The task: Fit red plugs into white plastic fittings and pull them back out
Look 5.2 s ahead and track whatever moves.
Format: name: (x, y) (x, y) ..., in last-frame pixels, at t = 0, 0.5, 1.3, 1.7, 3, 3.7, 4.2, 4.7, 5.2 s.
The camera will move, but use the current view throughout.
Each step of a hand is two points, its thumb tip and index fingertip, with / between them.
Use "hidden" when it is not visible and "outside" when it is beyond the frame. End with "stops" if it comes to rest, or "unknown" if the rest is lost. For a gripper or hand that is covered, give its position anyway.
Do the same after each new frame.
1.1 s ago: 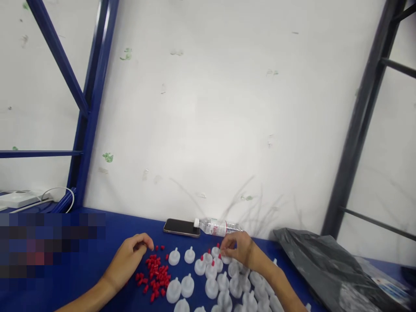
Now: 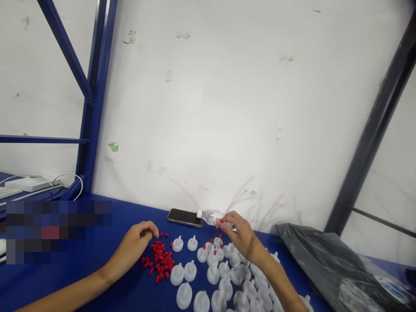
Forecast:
white fitting with red plug: (220, 225) hidden hidden hidden (227, 237) (222, 227) hidden hidden hidden
right hand: (219, 222)/(219, 229) (213, 230)/(209, 239) (202, 237)/(201, 246) (207, 230)/(206, 244) (228, 234)/(225, 236) (222, 223)/(222, 226) (215, 222)/(214, 234) (210, 234)/(207, 244) (215, 225)/(205, 228)

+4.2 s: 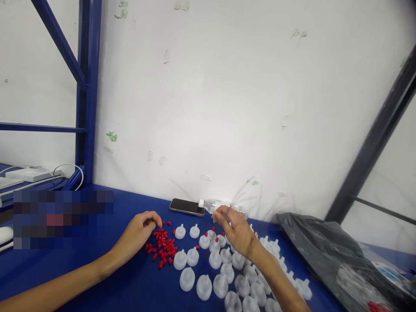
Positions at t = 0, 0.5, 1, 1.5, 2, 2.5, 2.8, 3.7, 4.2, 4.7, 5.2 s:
right hand: (217, 211)/(215, 223) (211, 222)/(209, 232) (217, 214)/(207, 217) (209, 218)/(204, 222) (217, 219)/(219, 221) (218, 218)/(217, 226) (218, 234)/(222, 234) (218, 214)/(215, 223) (211, 220)/(213, 231) (200, 236)/(202, 234) (221, 217)/(216, 218)

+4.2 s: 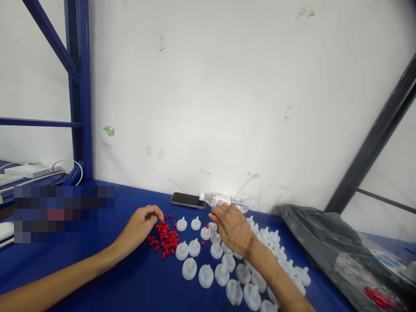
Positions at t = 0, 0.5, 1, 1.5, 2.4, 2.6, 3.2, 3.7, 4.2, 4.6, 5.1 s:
left hand: (155, 219)/(159, 222) (159, 217)/(159, 222) (155, 219)/(159, 222) (155, 219)/(159, 222) (157, 217)/(159, 222) (164, 213)/(159, 221) stops
right hand: (212, 213)/(213, 223) (201, 228)/(202, 227) (222, 210)/(217, 210) (219, 224)/(218, 227) (213, 206)/(212, 213) (216, 204)/(212, 216) (211, 211)/(210, 222) (199, 226)/(201, 225) (210, 211)/(204, 213) (209, 220)/(209, 220) (212, 215)/(213, 218)

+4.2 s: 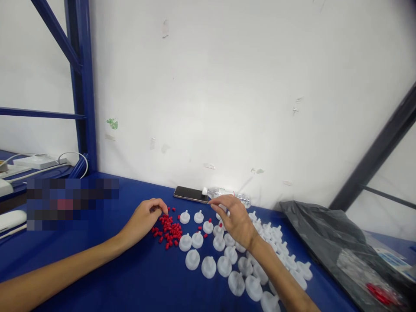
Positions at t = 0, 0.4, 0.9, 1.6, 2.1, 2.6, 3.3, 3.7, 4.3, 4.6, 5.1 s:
white fitting with red plug: (218, 231) (218, 231) (218, 231) (222, 210) (220, 214) hidden hidden hidden hidden hidden hidden
left hand: (171, 206)/(165, 212) (171, 205)/(165, 213) (171, 205)/(164, 213) (171, 205)/(164, 213) (171, 206)/(165, 213) (171, 206)/(166, 213) (172, 205)/(165, 214) (161, 212)/(165, 217) (167, 206)/(165, 214) (165, 208)/(173, 212) (186, 242)/(188, 244)
right hand: (214, 205)/(208, 206) (212, 214)/(212, 214) (216, 209)/(216, 212) (221, 202)/(221, 206) (214, 203)/(214, 217) (207, 213)/(217, 227) (212, 206)/(215, 223) (214, 212)/(213, 222) (216, 212)/(213, 221) (205, 211)/(203, 217) (182, 252)/(182, 212)

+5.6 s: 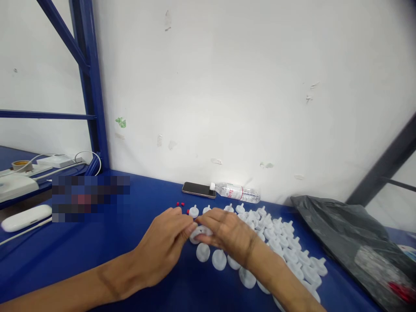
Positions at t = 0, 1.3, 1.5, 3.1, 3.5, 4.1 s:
white plastic fitting: (202, 232) (225, 215) (226, 214) (198, 220) (198, 229) (197, 213)
left hand: (188, 219)/(181, 239) (185, 222)/(192, 222) (185, 220)/(192, 220) unknown
right hand: (200, 231)/(199, 226) (227, 213)/(225, 217) (219, 213)/(220, 215) (188, 226)/(194, 214) (188, 231)/(194, 217) (198, 217)/(190, 208)

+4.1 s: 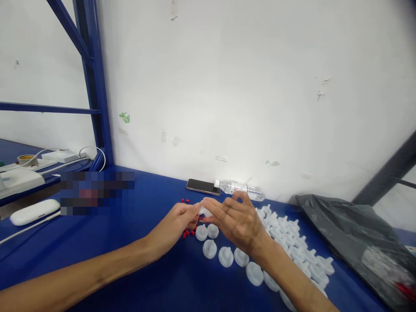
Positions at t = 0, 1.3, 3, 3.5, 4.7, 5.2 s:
white plastic fitting: (205, 210) (222, 217) stops
left hand: (207, 201)/(187, 220) (191, 213)/(198, 215) (202, 262)/(225, 237) (201, 254)/(221, 234) (172, 181)/(178, 183) (169, 188)/(170, 183)
right hand: (205, 213)/(197, 204) (221, 214)/(221, 217) (277, 194)/(275, 197) (270, 194)/(268, 195) (280, 195)/(279, 196) unknown

